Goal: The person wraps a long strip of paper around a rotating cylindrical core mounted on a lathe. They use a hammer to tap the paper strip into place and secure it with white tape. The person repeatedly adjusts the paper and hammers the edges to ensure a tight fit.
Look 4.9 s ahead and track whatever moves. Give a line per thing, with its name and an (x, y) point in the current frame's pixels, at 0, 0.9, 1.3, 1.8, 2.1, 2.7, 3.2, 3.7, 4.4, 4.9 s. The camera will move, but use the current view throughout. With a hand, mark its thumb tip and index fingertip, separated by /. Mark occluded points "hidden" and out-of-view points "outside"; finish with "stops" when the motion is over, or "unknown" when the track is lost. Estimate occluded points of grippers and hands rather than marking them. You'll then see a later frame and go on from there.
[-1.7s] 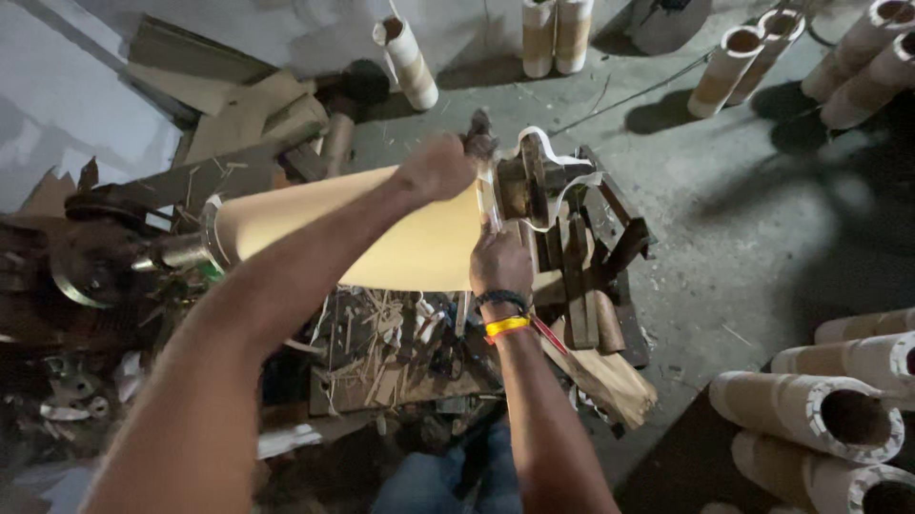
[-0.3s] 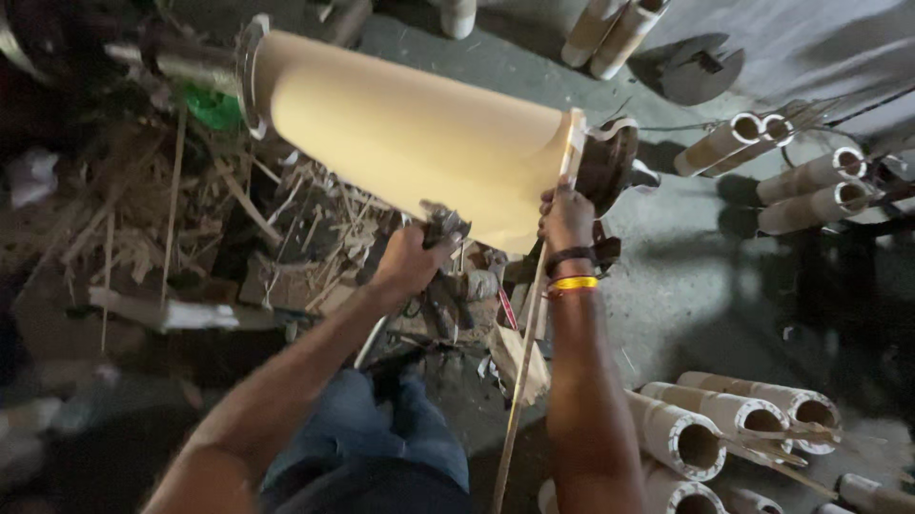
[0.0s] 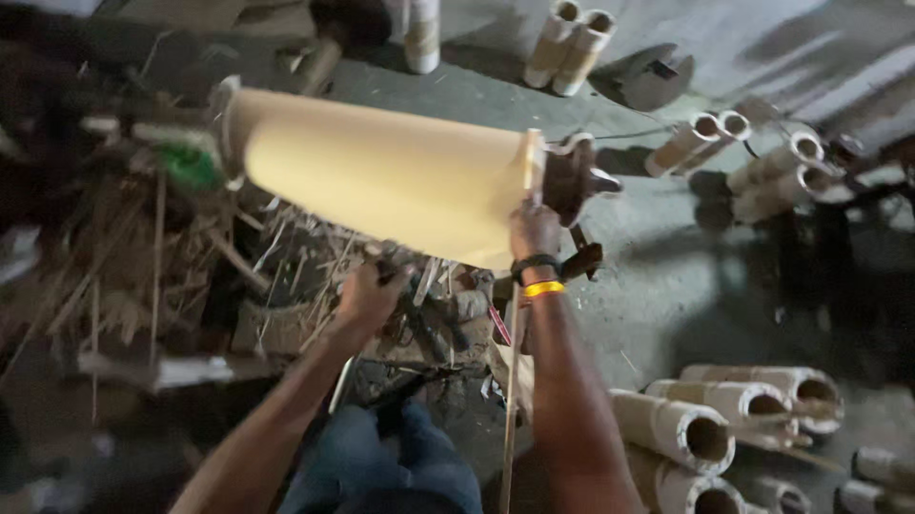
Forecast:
metal hammer: (372, 293) (467, 120) (534, 146) (531, 107) (501, 108) (530, 122) (464, 156) (463, 210) (453, 179) (459, 183)
long narrow tan strip: (515, 336) (495, 363) (495, 357) (491, 353) (497, 349) (494, 357) (492, 351) (496, 348) (488, 353) (486, 359)
left hand: (406, 275)/(389, 283) (510, 99)/(503, 99) (545, 151)/(525, 136) (541, 119)/(525, 119) (526, 114)/(519, 120) (545, 132)/(525, 124) (486, 96)/(488, 136) (472, 130)/(478, 174) (472, 110)/(468, 153) (479, 115)/(472, 155)
right hand: (520, 191)/(522, 206) (514, 194)/(512, 219) (512, 195)/(515, 218) (511, 183)/(514, 209) (511, 179)/(513, 205) (506, 200)/(512, 222) (503, 200)/(507, 221) (514, 210)/(511, 230) stops

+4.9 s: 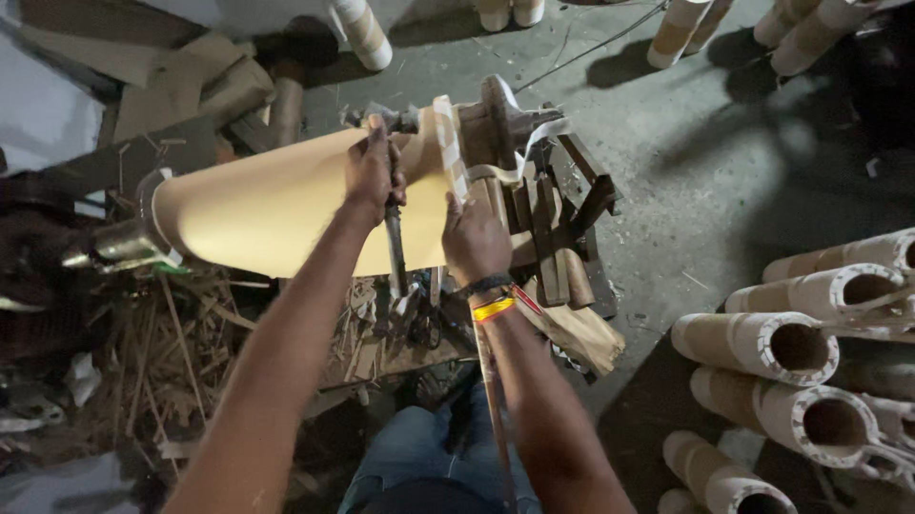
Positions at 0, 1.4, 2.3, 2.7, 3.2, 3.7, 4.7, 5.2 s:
metal hammer: (389, 186) (406, 165) (403, 162) (398, 46) (438, 121) (475, 131) outside (465, 109)
long narrow tan strip: (483, 350) (520, 303) (525, 324) (528, 343) (521, 337) (525, 326) (529, 313) (529, 326)
white tape strip: (450, 150) (441, 119) (453, 130) (470, 159) (464, 153) (459, 147) (450, 134) hidden
left hand: (374, 110)/(392, 151) (399, 72)/(424, 118) (416, 69)/(426, 96) (433, 39)/(424, 33) (451, 115)/(439, 113) (478, 114)/(471, 106) outside (484, 51)/(484, 45)
right hand: (451, 196)/(467, 214) (465, 127)/(460, 153) (479, 155)/(496, 186) (483, 169)/(495, 193) (478, 168)/(488, 191) (479, 171)/(488, 176) (489, 140)/(503, 163) (481, 149)/(492, 147)

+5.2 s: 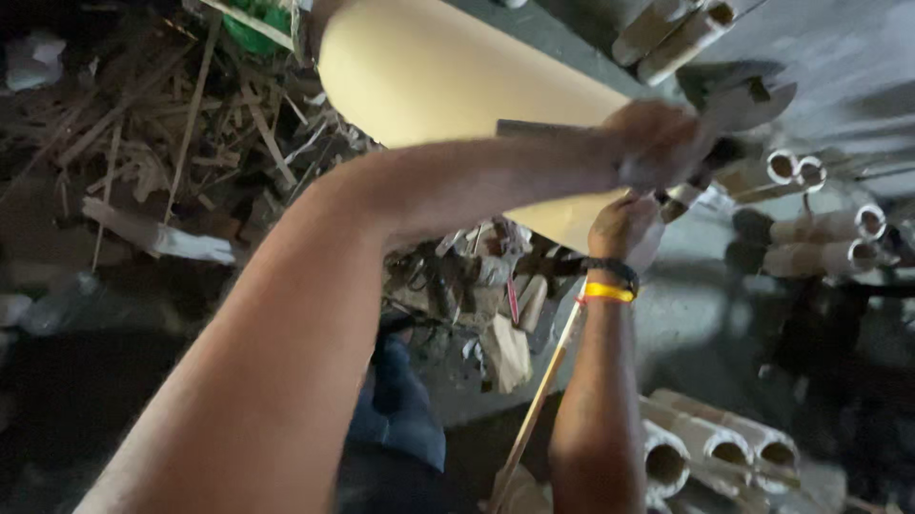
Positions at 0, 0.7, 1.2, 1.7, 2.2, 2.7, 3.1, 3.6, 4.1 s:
metal hammer: (672, 146) (667, 158) (708, 29) (686, 39) (391, 239) (391, 230) (381, 234) hidden hidden
long narrow tan strip: (562, 347) (564, 349) (596, 320) (609, 316) (597, 312) (597, 312) (597, 312) (597, 312) (596, 321)
white tape strip: hidden hidden (667, 136) (670, 136) (654, 196) stops
left hand: (747, 121)/(739, 112) (721, 145)/(702, 135) (716, 52)/(687, 55) outside (415, 276)/(407, 275) (402, 256)/(397, 250) (392, 270)/(389, 257) (393, 273)/(391, 261) (527, 131)/(541, 47)
right hand: (640, 182)/(640, 184) (638, 197)/(635, 208) (673, 156)/(659, 175) (683, 167)/(667, 195) outside/(850, 293) unknown

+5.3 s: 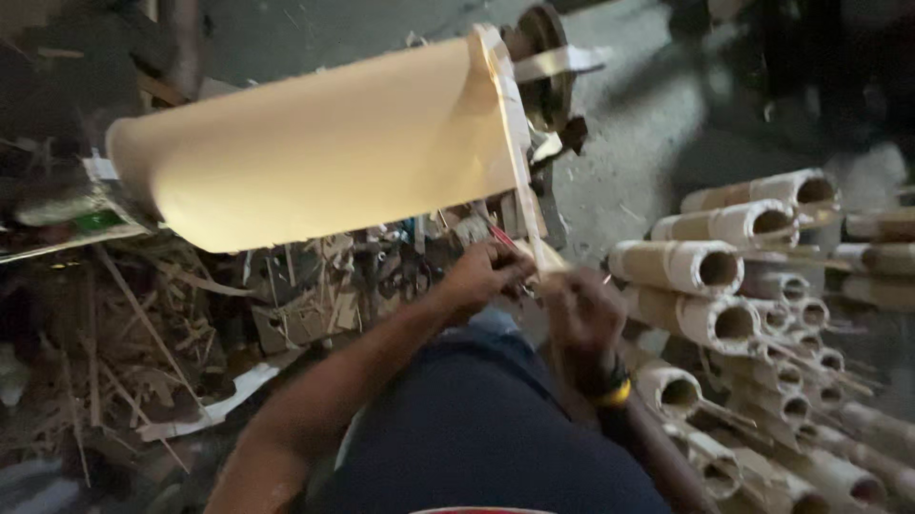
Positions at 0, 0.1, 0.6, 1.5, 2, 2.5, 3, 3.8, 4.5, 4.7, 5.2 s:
long narrow tan strip: (533, 243) (540, 255) (531, 242) (541, 249) (567, 234) (585, 282) (570, 358) (549, 254) stops
white tape strip: (535, 250) (544, 262) (542, 271) (520, 271) (516, 274) (516, 274) (516, 274) (516, 274) (521, 279) (523, 267) (521, 246)
left hand: (527, 269)/(532, 270) (526, 272)/(538, 263) (527, 249)/(522, 274) (524, 257)/(534, 254) (568, 300)/(584, 290) (594, 276)/(604, 269) (553, 306)/(569, 316) (544, 213)/(548, 212) (537, 218)/(537, 237) (510, 228)/(529, 230) (523, 235)/(530, 233)
right hand: (550, 277)/(551, 264) (556, 268)/(547, 250) (529, 280)/(534, 277) (567, 295)/(554, 318) (599, 351)/(587, 375) (614, 407)/(599, 428) (587, 413)/(576, 435) (613, 311)/(587, 309) (552, 258)/(550, 252) (552, 225)/(532, 217) (548, 217)/(536, 213)

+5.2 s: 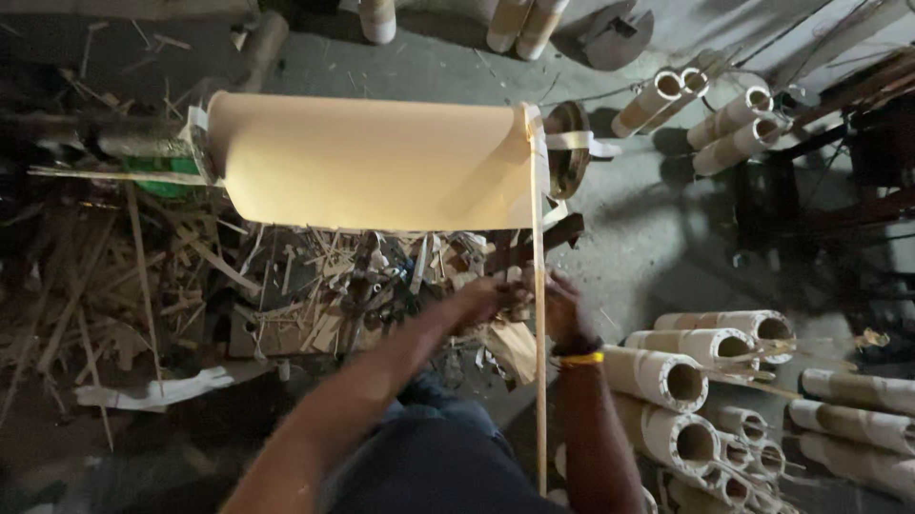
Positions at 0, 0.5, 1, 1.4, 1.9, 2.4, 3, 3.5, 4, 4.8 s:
white tape strip: (526, 286) (511, 283) (534, 261) (536, 255) (533, 263) (486, 303) (528, 250) (545, 234) (471, 304) (485, 298)
left hand: (521, 291)/(527, 292) (514, 285)/(520, 297) (537, 259)/(527, 281) (547, 254)/(511, 283) (525, 280)/(533, 292) (517, 265)/(514, 272) (520, 250)/(517, 261) (542, 269)/(545, 285) (515, 238)/(510, 246) (517, 241)/(514, 251)
right hand: (548, 277)/(538, 272) (543, 301)/(543, 292) (554, 275)/(564, 287) (538, 276)/(545, 280) (551, 260)/(541, 253) (491, 325)/(504, 320) (523, 268)/(529, 270) (555, 235)/(542, 233) (491, 320)/(491, 330) (497, 318)/(508, 326)

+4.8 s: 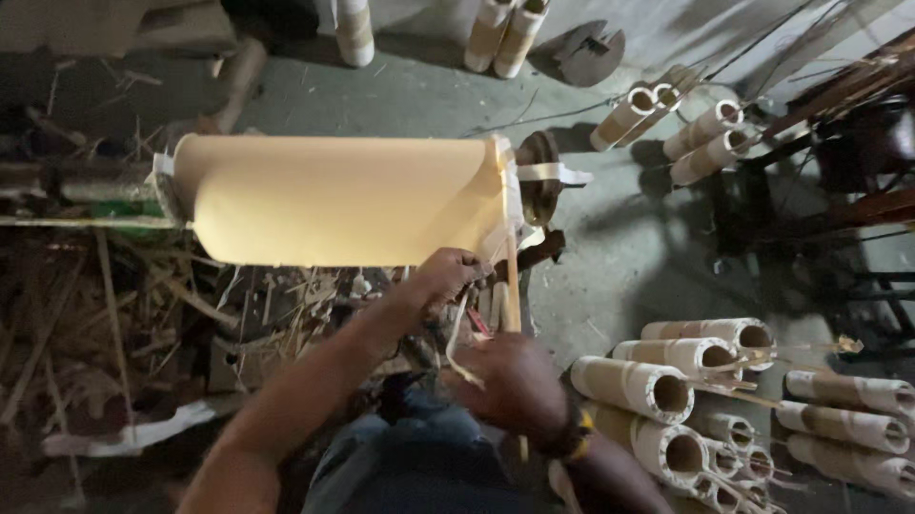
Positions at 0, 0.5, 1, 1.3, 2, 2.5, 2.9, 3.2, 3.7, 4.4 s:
long narrow tan strip: (513, 300) (513, 300) (513, 300) (513, 300) (513, 300) (513, 300) (513, 300) (513, 300) (513, 300) (500, 320)
white tape strip: (456, 336) (535, 279) (475, 316) (525, 249) (504, 295) (521, 297) (425, 333) (522, 300) (434, 307) (249, 393)
left hand: (493, 267)/(492, 277) (516, 307)/(521, 315) (484, 265)/(488, 270) (528, 279)/(536, 280) (502, 283)/(505, 285) (493, 349)/(487, 352) (459, 277)/(466, 284) (517, 326)/(529, 336) (415, 293)/(435, 310) (222, 401)/(221, 401)
right hand: (472, 352)/(484, 358) (542, 251)/(536, 271) (484, 328)/(492, 327) (533, 240)/(521, 237) (518, 272)/(528, 266) (542, 256)/(535, 265) (425, 409)/(423, 402) (540, 255)/(530, 265) (394, 401)/(396, 404) (477, 288)/(473, 272)

